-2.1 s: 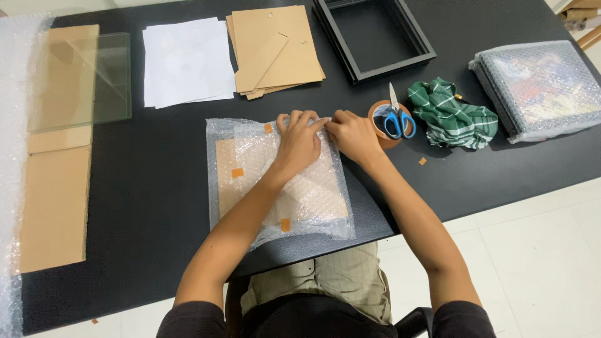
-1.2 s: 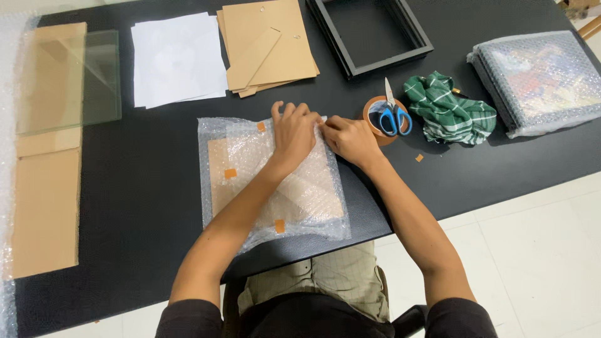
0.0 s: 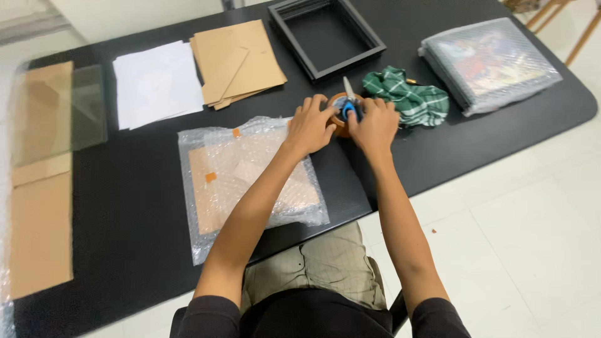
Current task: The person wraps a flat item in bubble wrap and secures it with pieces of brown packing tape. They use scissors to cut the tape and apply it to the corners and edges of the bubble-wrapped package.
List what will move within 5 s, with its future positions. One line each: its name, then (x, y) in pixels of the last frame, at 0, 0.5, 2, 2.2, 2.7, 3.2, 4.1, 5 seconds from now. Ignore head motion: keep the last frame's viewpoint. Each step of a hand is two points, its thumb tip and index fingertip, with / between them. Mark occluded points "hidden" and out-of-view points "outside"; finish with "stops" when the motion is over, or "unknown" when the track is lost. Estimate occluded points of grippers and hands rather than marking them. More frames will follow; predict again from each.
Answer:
brown packing tape roll: (344, 114) (338, 125) (304, 101) (254, 104) (219, 129) (207, 161) (218, 138) (221, 137)
blue-handled scissors: (351, 101) (368, 111) (371, 121) stops
left hand: (333, 129)/(333, 117) (320, 135)/(328, 118) (288, 114)/(294, 103) (256, 124)/(254, 106) (223, 149)/(223, 138) (202, 155)/(193, 135) (242, 160)/(218, 125) (243, 161)/(218, 125)
right hand: (348, 116)/(359, 109) (369, 128)/(374, 125) (289, 130)/(316, 66) (250, 139)/(259, 66) (226, 171)/(229, 94) (235, 173)/(222, 139) (242, 138)/(236, 130) (247, 138)/(242, 128)

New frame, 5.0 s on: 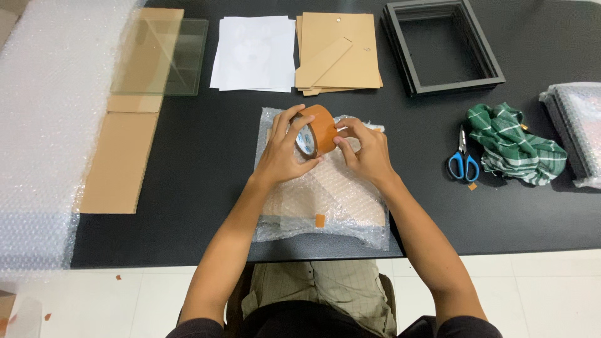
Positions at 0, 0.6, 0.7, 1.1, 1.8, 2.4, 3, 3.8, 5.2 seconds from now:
brown packing tape roll: (316, 131) (313, 130) (313, 130) (316, 131) (318, 133) (316, 131) (425, 153) (442, 168) (442, 165)
left hand: (323, 159)/(315, 118) (325, 159)/(315, 117) (324, 158)/(314, 116) (323, 159)/(316, 118) (326, 159)/(319, 118) (326, 158)/(319, 117) (419, 152)/(428, 118) (449, 148)/(448, 149) (450, 147)/(448, 146)
right hand: (335, 137)/(335, 127) (333, 135)/(331, 128) (333, 137)/(329, 131) (339, 134)/(335, 129) (340, 138)/(348, 116) (338, 131)/(337, 132) (445, 141)/(440, 146) (455, 157)/(460, 150) (469, 153)/(464, 151)

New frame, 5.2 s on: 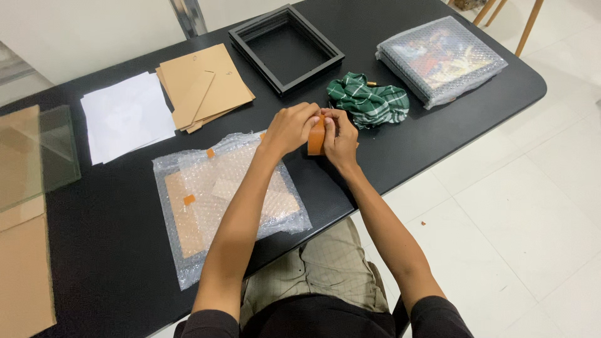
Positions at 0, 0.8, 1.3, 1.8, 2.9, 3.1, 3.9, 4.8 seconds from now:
left hand: (317, 119)/(316, 119) (309, 126)/(312, 118) (311, 132)/(312, 120) (310, 131)/(313, 119) (316, 118)/(314, 120) stops
right hand: (328, 117)/(325, 118) (358, 131)/(361, 125) (374, 133)/(366, 120) (364, 130)/(356, 119) (363, 130)/(356, 118) (363, 128)/(357, 117) (366, 131)/(357, 116) (369, 127)/(362, 118)

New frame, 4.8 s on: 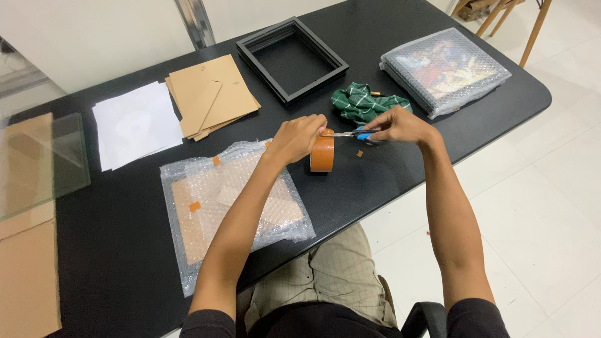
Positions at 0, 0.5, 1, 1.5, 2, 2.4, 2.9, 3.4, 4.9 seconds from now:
brown packing tape roll: (322, 152) (322, 152) (323, 151) (323, 152) (323, 152) (322, 151) (317, 149) (309, 136) (310, 130)
blue-handled scissors: (354, 134) (355, 133) (348, 133) (345, 133) (345, 134) (360, 125) (338, 145) (351, 143) (351, 143)
small strip of brown tape: hidden hidden hidden hidden hidden (323, 116) (302, 111) (265, 116) (186, 142)
left hand: (322, 129)/(319, 132) (321, 126)/(318, 129) (313, 127)/(319, 128) (312, 127)/(319, 129) (311, 128)/(319, 127) (313, 141)/(314, 119) (308, 139)/(297, 115) (261, 125)/(260, 121) (169, 171)/(160, 154)
right hand: (373, 137)/(366, 129) (374, 137)/(368, 126) (365, 136)/(358, 126) (360, 137)/(353, 128) (362, 136)/(356, 128) (370, 136)/(369, 126) (335, 141)/(334, 144) (294, 154)/(296, 138) (197, 157)/(186, 138)

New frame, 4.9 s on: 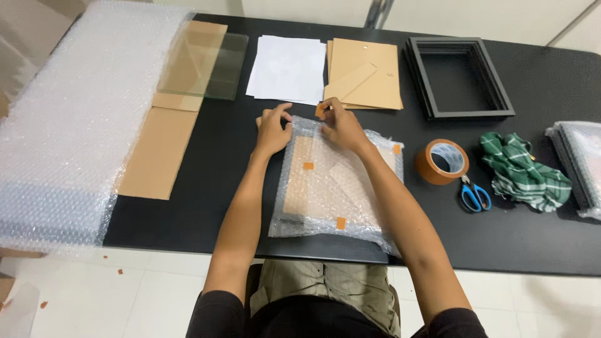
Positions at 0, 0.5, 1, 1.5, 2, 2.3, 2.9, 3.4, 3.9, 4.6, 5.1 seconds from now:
blue-handled scissors: (472, 192) (472, 192) (472, 192) (472, 192) (472, 192) (472, 192) (472, 192) (472, 192) (467, 187) (444, 206) (444, 198)
small strip of brown tape: (321, 110) (314, 101) (306, 111) (315, 117) (389, 132) (433, 159) (420, 164) (420, 166) (415, 165) stops
left hand: (289, 125)/(291, 108) (292, 128)/(292, 122) (284, 135)/(289, 131) (289, 137)/(289, 136) (377, 138)/(377, 141) (419, 164)/(422, 167) (406, 169)/(407, 170) (411, 160)/(402, 164) (405, 164)/(402, 168) stops
right hand: (322, 127)/(323, 107) (313, 125)/(317, 101) (308, 130)/(308, 110) (318, 114)/(318, 113) (404, 136)/(398, 133) (468, 162)/(473, 153) (432, 177)/(435, 163) (433, 175)/(432, 167) (472, 204)/(479, 201) (455, 219)/(453, 226) (453, 207)/(450, 218)

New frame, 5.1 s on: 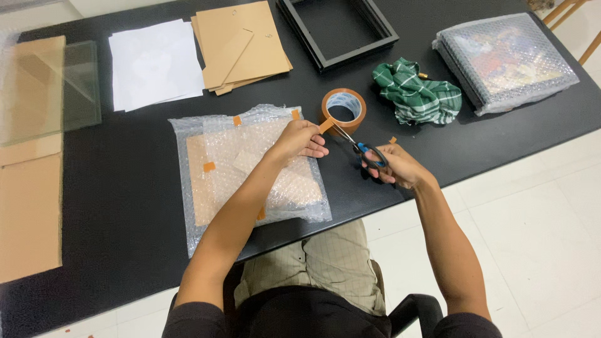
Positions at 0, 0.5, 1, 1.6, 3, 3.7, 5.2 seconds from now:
blue-handled scissors: (359, 146) (350, 145) (350, 145) (350, 145) (358, 151) (346, 160) (346, 160)
small strip of brown tape: (326, 126) (325, 126) (325, 126) (325, 126) (338, 118) (324, 131) (191, 124)
left hand: (317, 130)/(319, 132) (316, 130)/(319, 132) (317, 130)/(319, 132) (316, 131)/(318, 132) (330, 119)/(329, 124) (317, 130)/(316, 131) (177, 127)/(181, 124)
right hand: (367, 153)/(369, 163) (358, 152)/(361, 162) (358, 151)/(361, 161) (359, 154)/(358, 159) (371, 161)/(368, 159) (332, 136)/(329, 127) (202, 121)/(197, 98)

